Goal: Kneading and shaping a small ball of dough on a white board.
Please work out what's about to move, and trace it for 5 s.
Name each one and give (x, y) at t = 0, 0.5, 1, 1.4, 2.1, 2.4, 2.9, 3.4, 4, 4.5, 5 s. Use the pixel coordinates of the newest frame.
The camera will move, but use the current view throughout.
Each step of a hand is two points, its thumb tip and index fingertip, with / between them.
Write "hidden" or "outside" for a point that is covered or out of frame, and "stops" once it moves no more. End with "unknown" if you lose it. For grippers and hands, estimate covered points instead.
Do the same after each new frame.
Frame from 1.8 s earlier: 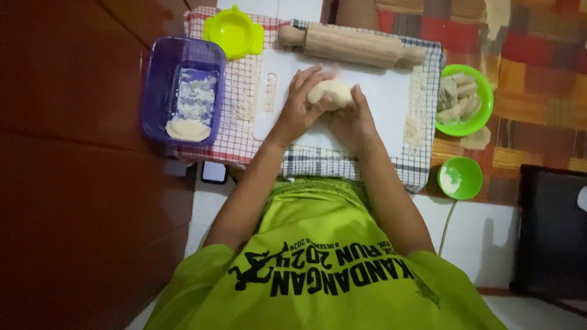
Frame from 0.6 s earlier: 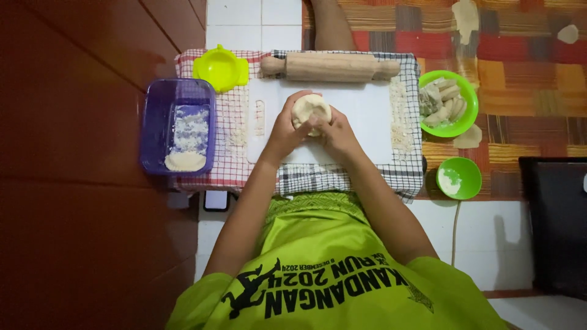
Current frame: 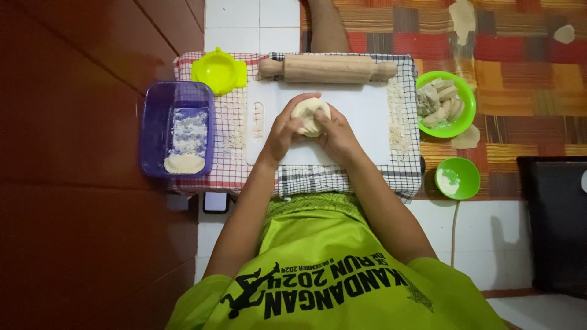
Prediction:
left hand: (303, 119)/(314, 94) (305, 113)/(316, 90) (319, 126)/(311, 92) (322, 131)/(310, 95) (318, 126)/(307, 88) (316, 119)/(312, 94) (321, 126)/(320, 100) (322, 133)/(321, 101) (318, 124)/(310, 103) (316, 125)/(307, 105) (314, 122)/(304, 96)
right hand: (319, 112)/(311, 102) (315, 115)/(310, 106) (318, 125)/(306, 108) (329, 105)/(311, 92) (309, 123)/(305, 120) (309, 121)/(304, 120) (323, 109)/(306, 114) (320, 111)/(309, 116) (321, 120)/(314, 101) (327, 111)/(314, 99) (312, 120)/(312, 102)

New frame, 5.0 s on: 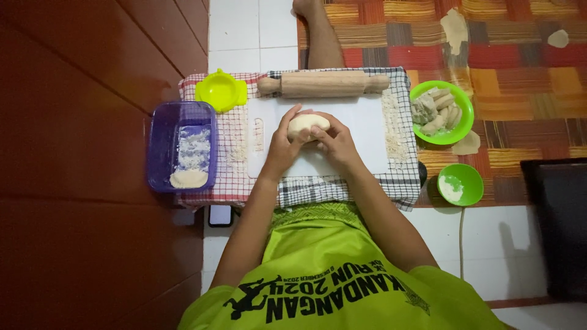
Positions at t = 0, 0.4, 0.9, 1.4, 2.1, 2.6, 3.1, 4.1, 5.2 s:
left hand: (312, 131)/(301, 106) (308, 130)/(302, 113) (305, 135)/(303, 116) (312, 129)/(305, 115) (302, 130)/(304, 115) (300, 129)/(302, 111) (293, 130)/(303, 109) (290, 126)/(313, 111) (308, 129)/(309, 116)
right hand: (310, 128)/(310, 112) (315, 133)/(309, 107) (315, 125)/(304, 115) (308, 129)/(304, 120) (306, 139)/(304, 125) (312, 136)/(306, 121) (304, 140)/(306, 123) (327, 132)/(304, 123) (312, 135)/(303, 122)

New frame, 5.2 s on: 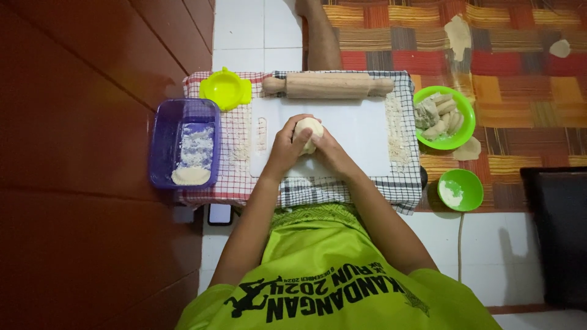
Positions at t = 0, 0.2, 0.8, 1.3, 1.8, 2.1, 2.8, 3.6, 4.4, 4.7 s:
left hand: (312, 129)/(313, 115) (306, 131)/(315, 113) (315, 133)/(316, 116) (308, 137)/(314, 114) (324, 152)/(320, 117) (328, 154)/(322, 124) (307, 139)/(280, 98) (317, 135)/(303, 113) (311, 131)/(306, 108) (318, 131)/(313, 117)
right hand: (315, 134)/(307, 122) (314, 132)/(304, 122) (311, 133)/(303, 121) (313, 131)/(302, 121) (328, 123)/(305, 125) (330, 121)/(301, 131) (307, 146)/(305, 117) stops

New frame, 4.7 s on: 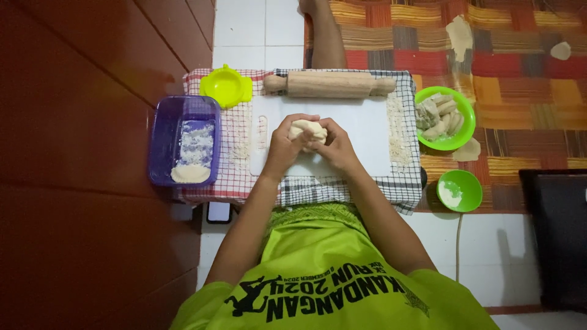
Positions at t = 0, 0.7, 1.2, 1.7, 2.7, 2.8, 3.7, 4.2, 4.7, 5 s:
ball of pale dough: (307, 132) (304, 132) (305, 132) (310, 131) (310, 134) (311, 137) (313, 131) (317, 130) (322, 130) (323, 124)
left hand: (318, 130)/(314, 116) (296, 129)/(304, 112) (306, 125)/(311, 112) (315, 134)/(309, 103) (326, 138)/(314, 123) (327, 141)/(313, 125) (324, 134)/(314, 109) (321, 135)/(317, 110) (321, 138)/(328, 114) (322, 134)/(313, 107)
right hand: (305, 144)/(311, 127) (306, 145)/(306, 124) (315, 133)/(304, 122) (319, 138)/(306, 116) (335, 119)/(326, 101) (331, 119)/(322, 103) (315, 134)/(307, 131) (334, 117)/(313, 117) (321, 123)/(313, 121) (320, 126)/(321, 111)

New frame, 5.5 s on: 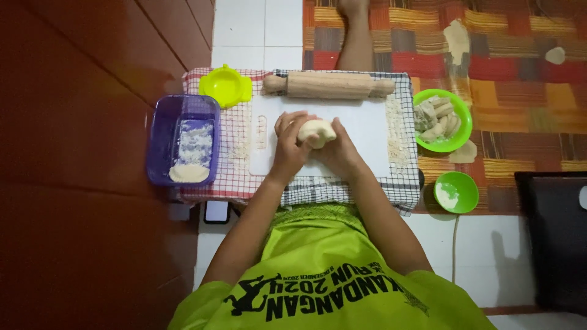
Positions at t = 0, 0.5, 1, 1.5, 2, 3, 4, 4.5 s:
left hand: (319, 139)/(314, 115) (320, 129)/(315, 105) (309, 123)/(312, 107) (321, 138)/(320, 105) (341, 154)/(320, 104) (328, 138)/(322, 116) (320, 130)/(316, 112) (313, 128)/(313, 111)
right hand: (338, 118)/(312, 115) (313, 129)/(309, 132) (309, 142)/(309, 138) (335, 121)/(313, 119) (334, 129)/(332, 103) (349, 118)/(332, 97) (318, 132)/(319, 110) (313, 139)/(318, 109)

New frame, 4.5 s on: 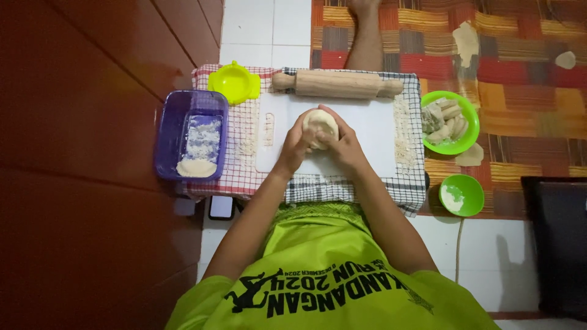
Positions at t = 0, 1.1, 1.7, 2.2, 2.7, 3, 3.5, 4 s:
ball of pale dough: (320, 128) (327, 129) (330, 126) (322, 130) (320, 123) (313, 123) (308, 125) (313, 124)
left hand: (318, 126)/(318, 109) (325, 133)/(318, 106) (332, 140)/(327, 106) (327, 134)/(322, 114) (321, 131)/(310, 95) (316, 122)/(312, 100) (296, 107)/(306, 97) (292, 120)/(316, 95)
right hand: (317, 137)/(323, 108) (333, 125)/(326, 106) (331, 123)/(330, 104) (343, 122)/(325, 102) (323, 126)/(314, 120) (313, 135)/(311, 129) (324, 137)/(316, 111) (317, 143)/(324, 96)

